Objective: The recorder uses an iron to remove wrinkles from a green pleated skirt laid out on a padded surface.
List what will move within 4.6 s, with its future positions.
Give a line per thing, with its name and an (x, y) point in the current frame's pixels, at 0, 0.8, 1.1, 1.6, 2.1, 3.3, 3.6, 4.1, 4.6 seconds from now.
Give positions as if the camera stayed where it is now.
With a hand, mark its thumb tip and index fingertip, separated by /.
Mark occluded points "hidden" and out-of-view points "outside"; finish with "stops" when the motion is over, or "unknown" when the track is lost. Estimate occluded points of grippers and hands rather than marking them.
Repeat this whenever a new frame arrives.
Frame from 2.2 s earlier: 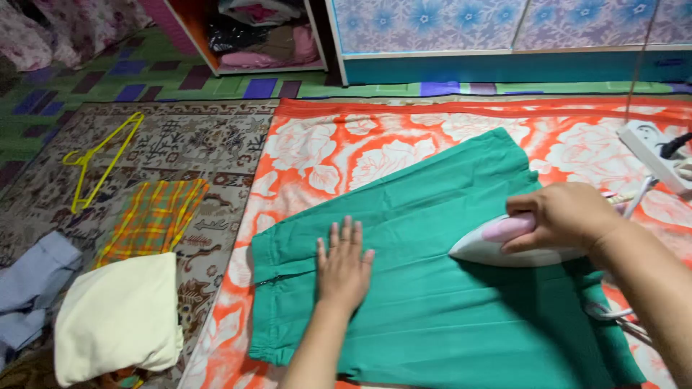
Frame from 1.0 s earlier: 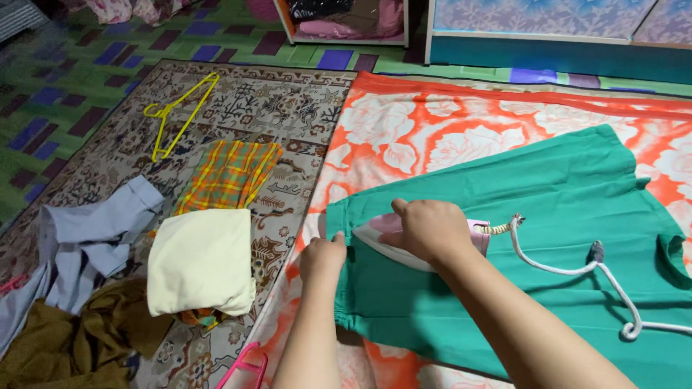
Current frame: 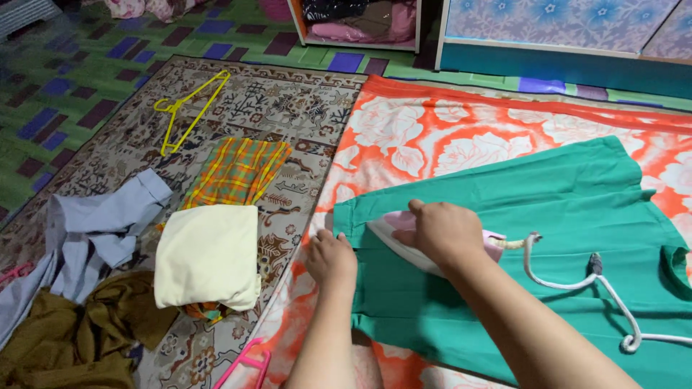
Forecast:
white and pink electric iron: (435, 243) (552, 234) (587, 233) (521, 245) (636, 225) (649, 196) (648, 181) (647, 163) (630, 161)
left hand: (342, 234)/(325, 234) (423, 240)/(396, 214) (424, 237)/(398, 213) (440, 242)/(417, 213) (440, 240)/(416, 211) (487, 216)/(473, 183) (563, 184)/(543, 156) (566, 181)/(542, 152) (502, 183)/(484, 158)
right hand: (395, 237)/(415, 215) (510, 218)/(537, 203) (545, 211)/(579, 199) (482, 232)/(508, 214) (600, 201)/(641, 195) (611, 177)/(651, 168) (606, 162)/(649, 155) (606, 141)/(645, 129) (603, 158)/(625, 120)

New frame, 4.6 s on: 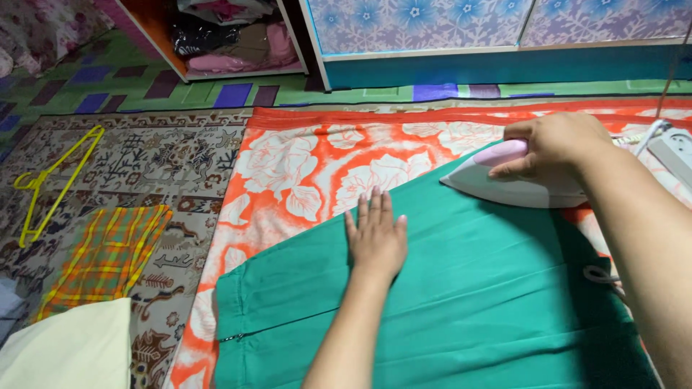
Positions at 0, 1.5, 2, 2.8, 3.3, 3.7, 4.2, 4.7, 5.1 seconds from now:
white and pink electric iron: (521, 177) (301, 259) (273, 264) (280, 262) (303, 256) (356, 240) (445, 207) (512, 172) (523, 169)
left hand: (404, 219)/(382, 193) (232, 272)/(226, 271) (224, 276)/(221, 274) (224, 276)/(219, 275) (238, 270)/(231, 256) (306, 267)/(276, 241) (346, 256)/(312, 233) (428, 232)/(396, 204) (424, 234)/(393, 206)
right hand: (493, 180)/(508, 132) (272, 285)/(284, 246) (243, 291)/(256, 254) (247, 282)/(262, 245) (268, 271)/(281, 233) (321, 254)/(334, 210) (410, 215)/(428, 177) (483, 175)/(503, 125) (494, 171)/(515, 118)

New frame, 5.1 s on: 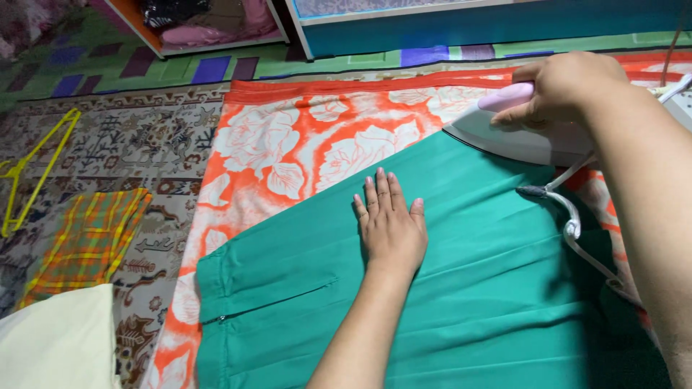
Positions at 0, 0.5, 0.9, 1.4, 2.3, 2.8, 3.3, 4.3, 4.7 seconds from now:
white and pink electric iron: (526, 126) (465, 159) (338, 215) (267, 245) (379, 193) (489, 129) (453, 167) (328, 271) (479, 219)
left hand: (419, 201)/(386, 174) (314, 248)/(288, 221) (255, 277)/(221, 251) (233, 282)/(198, 261) (267, 264)/(231, 238) (346, 240)/(315, 210) (314, 248)/(290, 219) (241, 283)/(223, 257) (240, 285)/(222, 258)
right hand: (494, 131)/(517, 71) (438, 175)/(444, 125) (312, 238)/(321, 200) (230, 271)/(241, 230) (348, 210)/(355, 168) (458, 138)/(477, 81) (426, 182)/(438, 135) (292, 289)/(304, 247) (445, 229)/(461, 180)

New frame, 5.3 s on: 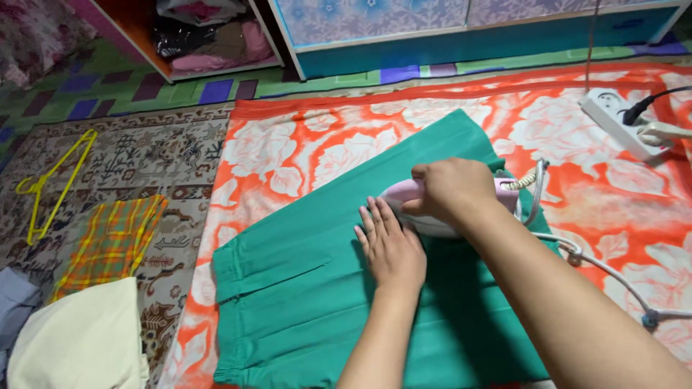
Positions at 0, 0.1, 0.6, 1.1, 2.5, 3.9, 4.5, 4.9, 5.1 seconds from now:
white and pink electric iron: (446, 205) (457, 205) (523, 178) (539, 176) (300, 314) (558, 292) (571, 300) (569, 321) (530, 347)
left hand: (407, 225)/(376, 199) (413, 231)/(381, 208) (416, 234)/(390, 213) (434, 247)/(419, 226) (240, 303)/(227, 278) (436, 307)/(417, 271) (469, 315)/(440, 277) (445, 324)/(414, 286) (400, 334)/(371, 298)
right hand: (405, 213)/(422, 184) (421, 210)/(439, 180) (490, 185)/(503, 141) (515, 183)/(537, 150) (262, 340)/(272, 304) (530, 291)/(549, 261) (522, 280)/(561, 254) (523, 297)/(564, 276) (482, 331)/(522, 307)

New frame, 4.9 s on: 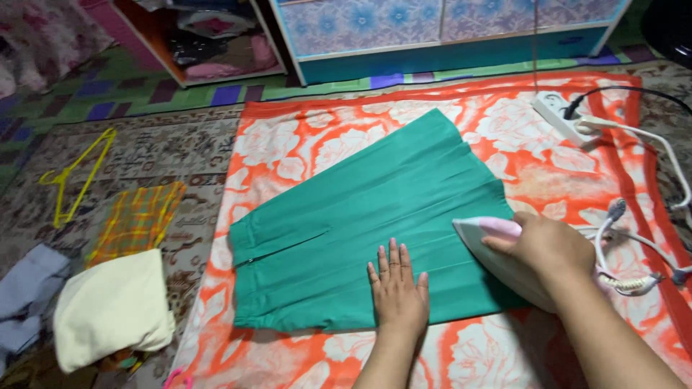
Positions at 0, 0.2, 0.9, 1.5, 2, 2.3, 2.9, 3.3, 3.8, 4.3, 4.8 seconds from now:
white and pink electric iron: (519, 259) (489, 280) (311, 328) (283, 338) (388, 301) (468, 283) (529, 265) (537, 277) (528, 239) (528, 230) (548, 240)
left hand: (424, 275)/(399, 246) (388, 286)/(363, 258) (252, 315)/(226, 298) (237, 314)/(233, 314) (327, 293)/(306, 259) (395, 309)/(362, 271) (404, 308)/(376, 270) (482, 293)/(460, 254) (486, 287)/(462, 248) (484, 287)/(464, 251) (543, 251)/(544, 237)
right hand: (483, 242)/(516, 227) (453, 270)/(484, 252) (279, 336)/(303, 305) (250, 341)/(274, 306) (362, 289)/(389, 276) (437, 259)/(475, 257) (499, 237)/(540, 235) (508, 257)/(552, 255) (500, 219)/(537, 218) (499, 210)/(534, 208) (551, 227)/(567, 231)

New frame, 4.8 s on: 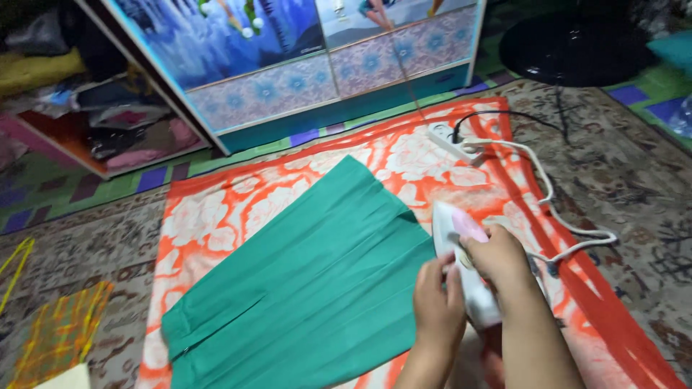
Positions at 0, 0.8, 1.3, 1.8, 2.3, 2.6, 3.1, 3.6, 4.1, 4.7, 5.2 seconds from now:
white and pink electric iron: (465, 257) (490, 196) (469, 203) stops
left hand: (456, 271)/(456, 257) (494, 223)/(501, 215) (369, 281)/(358, 253) (290, 340)/(266, 315) (285, 342)/(258, 319) (284, 345)/(258, 317) (283, 345)/(257, 321) stops
right hand: (464, 244)/(480, 244) (499, 224)/(508, 213) (371, 255)/(387, 218) (315, 335)/(304, 303) (378, 268)/(386, 235) (270, 346)/(255, 307) (362, 241)/(358, 213) (372, 227)/(379, 197) (326, 229)/(329, 203) (352, 208)/(368, 181) (345, 276)/(344, 238)

